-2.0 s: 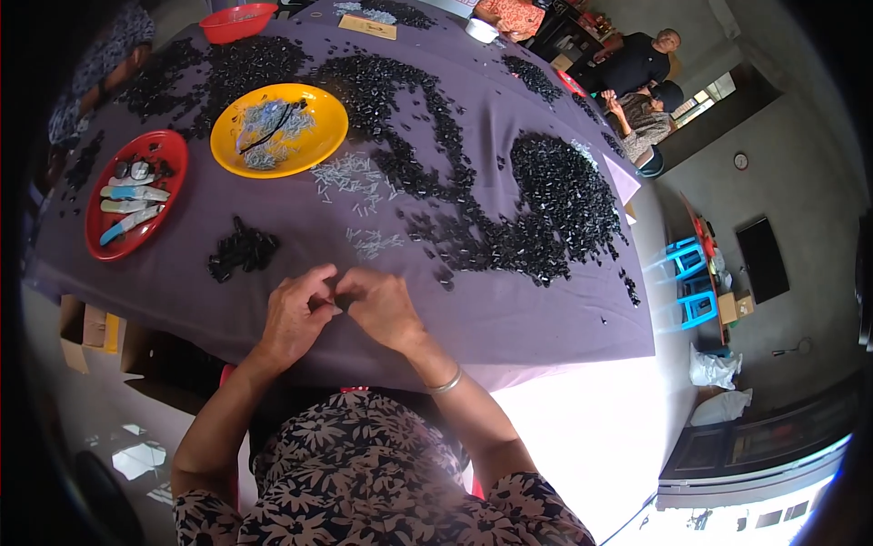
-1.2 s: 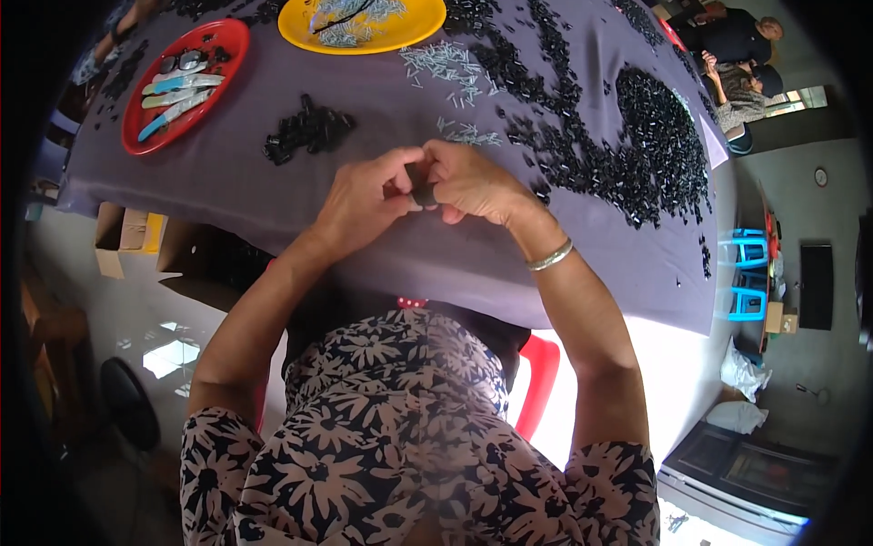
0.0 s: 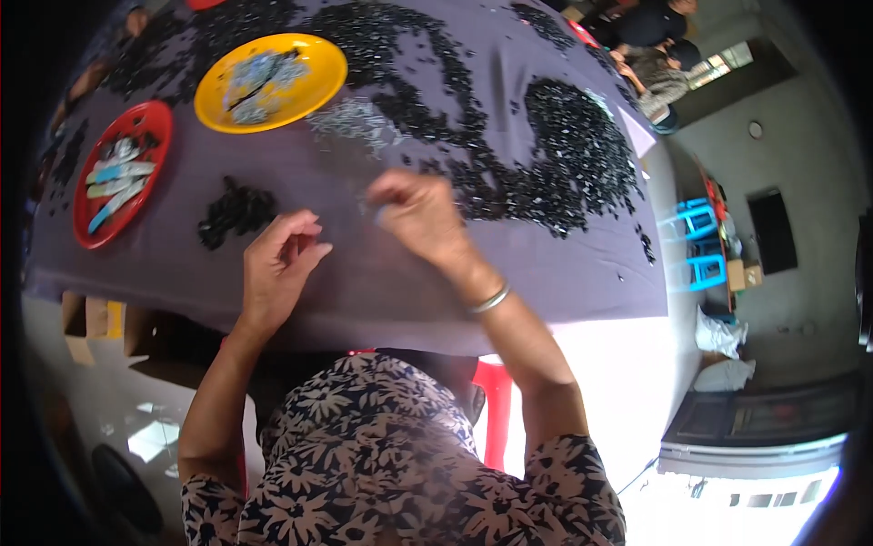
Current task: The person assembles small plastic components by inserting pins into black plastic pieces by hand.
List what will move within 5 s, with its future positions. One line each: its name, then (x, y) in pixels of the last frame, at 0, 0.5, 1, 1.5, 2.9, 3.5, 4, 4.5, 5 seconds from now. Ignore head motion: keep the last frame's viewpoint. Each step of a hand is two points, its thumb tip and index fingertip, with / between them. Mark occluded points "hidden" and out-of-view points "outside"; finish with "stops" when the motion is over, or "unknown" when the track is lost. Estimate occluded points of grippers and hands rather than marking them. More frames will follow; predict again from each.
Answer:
small black plastic piece: hidden (347, 271) hidden hidden (356, 251) stops
left hand: (322, 251)/(314, 228) (344, 280)/(346, 249) (333, 259)/(341, 246) (333, 268)/(337, 262) (352, 261)/(354, 248) stops
right hand: (389, 216)/(371, 201) (365, 273)/(357, 263) (693, 177)/(729, 173) (444, 248)/(441, 237) (440, 198)/(419, 186) (463, 198)/(444, 184) (435, 195)/(430, 192) (439, 195)/(425, 184) (455, 185)/(442, 175)

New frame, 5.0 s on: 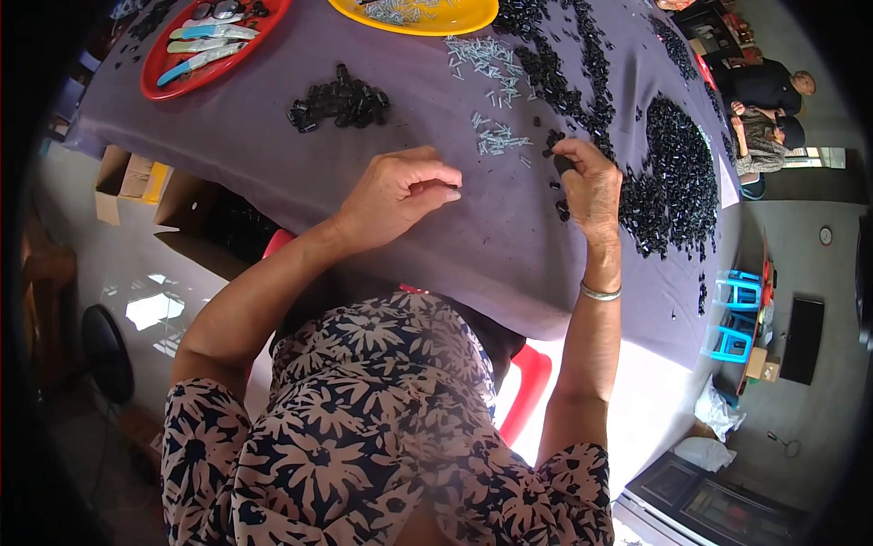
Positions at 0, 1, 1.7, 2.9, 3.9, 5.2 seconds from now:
thin grey pin: (525, 161) (528, 168) (492, 188) hidden (453, 176) (457, 173)
right hand: (568, 163)/(559, 148) (557, 177)/(541, 161) (503, 177)/(498, 177) (485, 188)/(467, 160) (606, 202)/(591, 177) (524, 197)/(521, 181)

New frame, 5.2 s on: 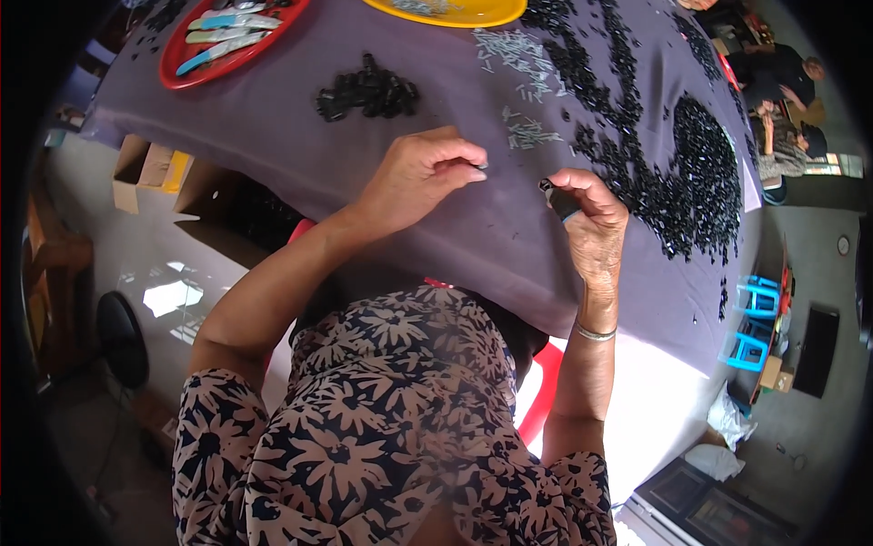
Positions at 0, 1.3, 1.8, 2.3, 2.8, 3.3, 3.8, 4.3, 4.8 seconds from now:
small black plastic piece: (479, 168) (477, 172) (471, 188) (471, 182) (470, 175) (465, 175) hidden hidden hidden
small black plastic cap: (546, 184) (489, 169) (478, 188) (476, 180) (474, 173) (470, 174) hidden hidden hidden
left hand: (477, 174)/(482, 163) (476, 181)/(485, 134) (462, 193)/(489, 152) (464, 185)/(483, 145) (462, 186)/(485, 129) (458, 187)/(482, 121) (422, 123)/(425, 112) (445, 169)/(450, 150) (450, 172)/(457, 154)
right hand: (553, 192)/(551, 176) (508, 175)/(489, 161) (488, 197)/(476, 181) (488, 179)/(478, 173) (488, 178)/(471, 171) (481, 175)/(469, 175) (552, 237)/(541, 222) (606, 236)/(592, 234) (644, 250)/(644, 236)

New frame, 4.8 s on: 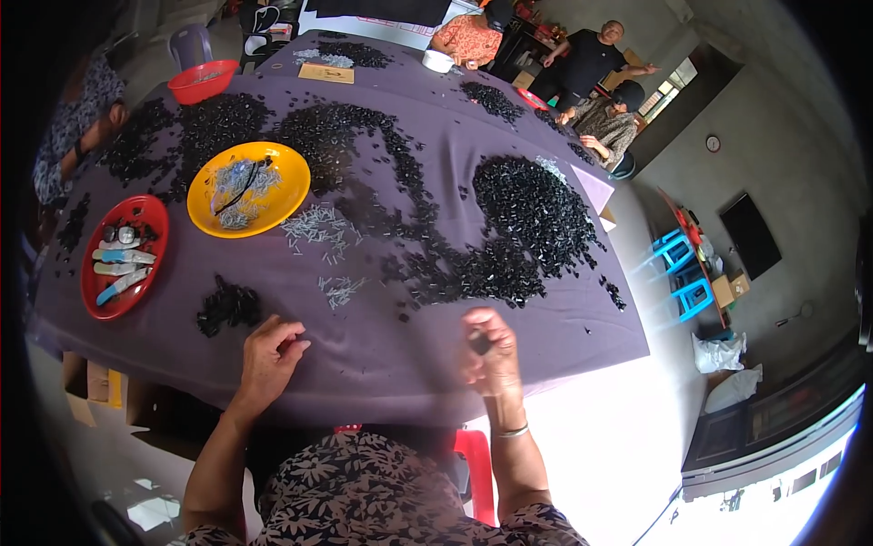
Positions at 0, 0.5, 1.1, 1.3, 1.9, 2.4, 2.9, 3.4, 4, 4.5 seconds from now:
small black plastic piece: hidden hidden hidden hidden hidden hidden hidden (330, 354) (319, 335) (319, 332)
left hand: (303, 346)/(299, 332) (301, 349)/(298, 335) (298, 352)/(296, 338) (301, 345)/(298, 332) (305, 347)/(302, 331) (304, 342)/(303, 329) (313, 345)/(311, 325) (323, 362)/(321, 333) (316, 340)/(316, 322) (318, 341)/(308, 295)
right hand: (465, 327)/(460, 316) (711, 435)/(723, 431) (433, 427)/(419, 428) (372, 403)/(382, 420) (449, 309)/(434, 294) (441, 303)/(423, 290) (401, 309)/(385, 300) (351, 353)/(331, 348) (401, 278)/(391, 273) (332, 318)/(323, 317)

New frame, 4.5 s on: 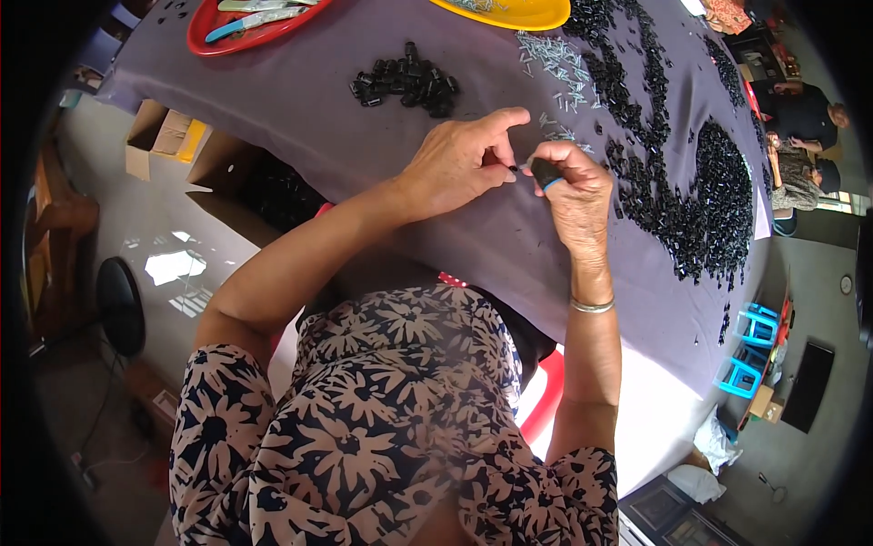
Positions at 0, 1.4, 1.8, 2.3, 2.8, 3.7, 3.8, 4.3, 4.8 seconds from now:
left hand: (504, 176)/(525, 122) (506, 173)/(531, 122) (504, 173)/(527, 121) (510, 176)/(528, 119) (493, 167)/(504, 155) (471, 172)/(481, 164) (475, 169)/(485, 160) (485, 166)/(490, 157) (514, 179)/(523, 149)
right hand: (537, 163)/(531, 156) (526, 162)/(526, 162) (525, 160)/(530, 160) (523, 161)/(523, 160) (560, 183)/(562, 166) (608, 228)/(607, 210) (610, 225)/(612, 209) (618, 210)/(620, 195) (556, 164)/(550, 148)

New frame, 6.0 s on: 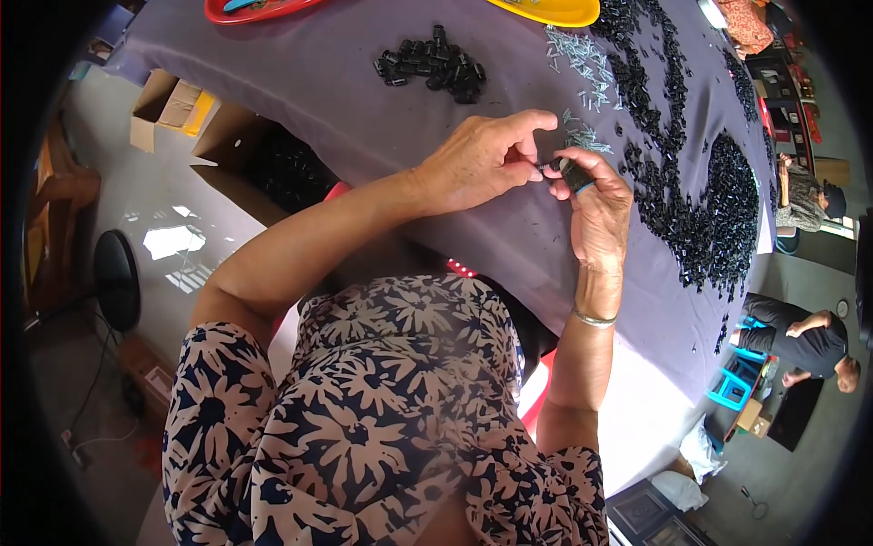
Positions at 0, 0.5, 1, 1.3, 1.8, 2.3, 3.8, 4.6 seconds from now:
small black plastic piece: (536, 167) (536, 169) (535, 165) (535, 154) (534, 156) (530, 159) (535, 169) (511, 177)
small black plastic cap: (555, 165) (548, 162) (556, 168) (556, 175) (556, 188) hidden (543, 169) (516, 175)
left hand: (529, 172)/(553, 127) (531, 173)/(553, 127) (528, 175)/(554, 131) (531, 161)/(548, 127) (532, 165)/(545, 132) (527, 164)/(547, 131) (530, 172)/(561, 125) (505, 186)/(549, 146)
right hand: (570, 174)/(560, 151) (564, 173)/(552, 151) (567, 180)/(561, 157) (579, 206)/(565, 172) (596, 213)/(575, 178) (588, 211)/(572, 182) (554, 177)/(548, 158) (515, 186)/(515, 171)

